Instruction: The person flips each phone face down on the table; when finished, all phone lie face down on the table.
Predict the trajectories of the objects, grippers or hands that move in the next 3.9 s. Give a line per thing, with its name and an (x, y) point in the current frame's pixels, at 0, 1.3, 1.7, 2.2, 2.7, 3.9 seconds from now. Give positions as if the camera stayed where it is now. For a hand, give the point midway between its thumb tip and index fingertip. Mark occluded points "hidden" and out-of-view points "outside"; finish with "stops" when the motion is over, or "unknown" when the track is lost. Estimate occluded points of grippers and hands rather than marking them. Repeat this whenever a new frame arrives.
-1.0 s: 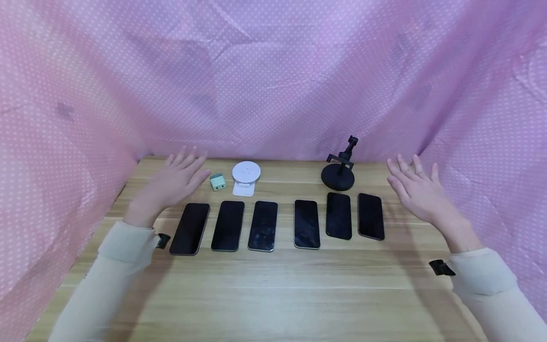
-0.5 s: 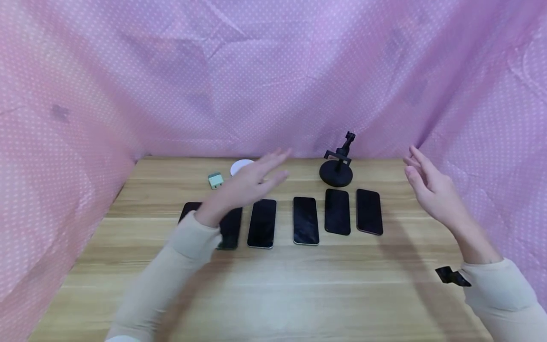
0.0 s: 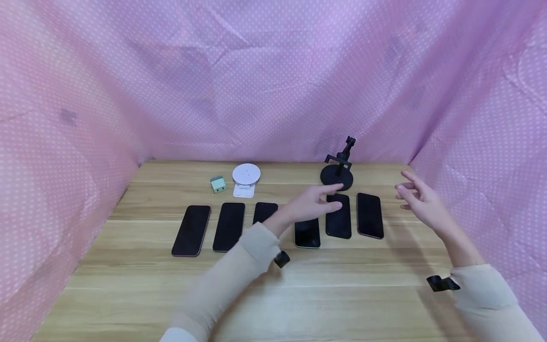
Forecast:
left hand: (343, 195) (368, 219) (365, 222) (363, 220) (367, 222) (367, 205)
right hand: (402, 179) (378, 210) (377, 210) (379, 212) (381, 209) (377, 205)

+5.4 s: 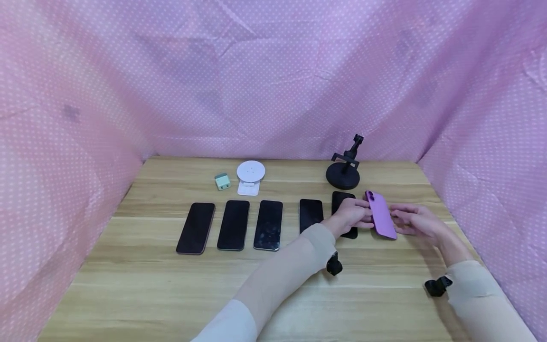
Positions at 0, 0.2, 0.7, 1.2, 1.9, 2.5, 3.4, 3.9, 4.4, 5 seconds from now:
left hand: (374, 211) (375, 212) (374, 216) (374, 217) (357, 205) (346, 205) stops
right hand: (394, 212) (391, 214) (388, 214) (389, 214) (386, 202) (353, 200) (352, 204) (354, 199) (363, 193) (367, 194)

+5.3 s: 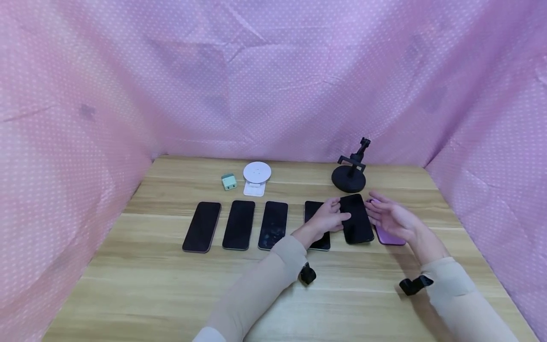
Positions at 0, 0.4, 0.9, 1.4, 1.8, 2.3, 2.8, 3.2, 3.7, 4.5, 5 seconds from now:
left hand: (347, 208) (349, 209) (350, 206) (351, 205) (351, 204) (349, 205) (344, 210) (340, 214) (342, 216) (311, 208) (305, 216)
right hand: (372, 199) (367, 201) (361, 204) (356, 206) (355, 206) (357, 206) (361, 205) (366, 206) (366, 206) (342, 212) (326, 214)

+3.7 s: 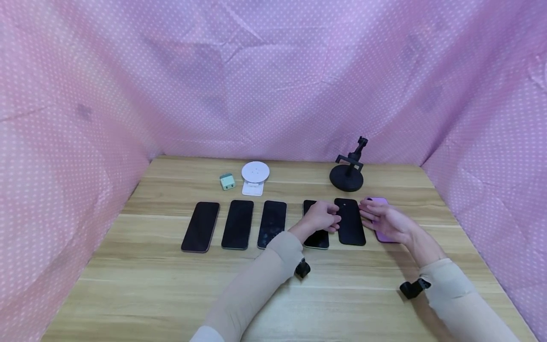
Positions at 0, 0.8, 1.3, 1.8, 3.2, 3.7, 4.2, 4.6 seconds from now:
left hand: (340, 215) (309, 207) (303, 215) (303, 215) (311, 207) (310, 207) (306, 207) (302, 209)
right hand: (364, 205) (340, 210) (324, 213) (324, 213) (318, 208) (313, 209) (313, 210) (318, 211)

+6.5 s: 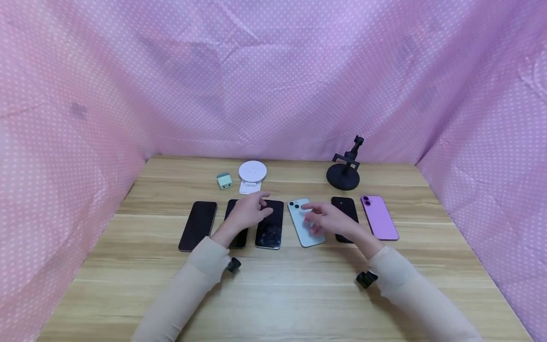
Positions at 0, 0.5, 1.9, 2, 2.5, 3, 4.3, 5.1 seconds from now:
left hand: (269, 202) (262, 209) (264, 214) (264, 214) (267, 212) (271, 208) (258, 217) (258, 219)
right hand: (302, 212) (284, 214) (285, 217) (285, 217) (283, 214) (275, 213) stops

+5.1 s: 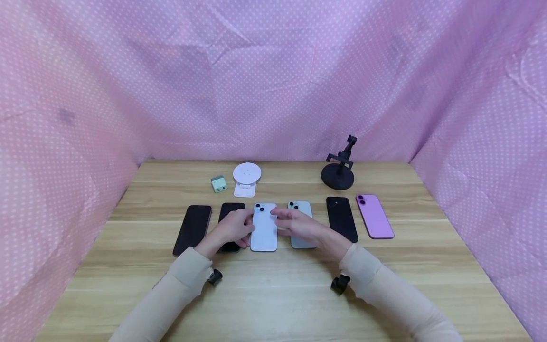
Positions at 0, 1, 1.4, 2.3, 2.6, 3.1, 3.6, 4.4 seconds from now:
left hand: (253, 221) (217, 209) (219, 214) (223, 214) (224, 215) (227, 213) (227, 208) (224, 208)
right hand: (271, 218) (243, 214) (239, 217) (244, 213) (244, 209) (245, 206) (241, 205) (234, 211)

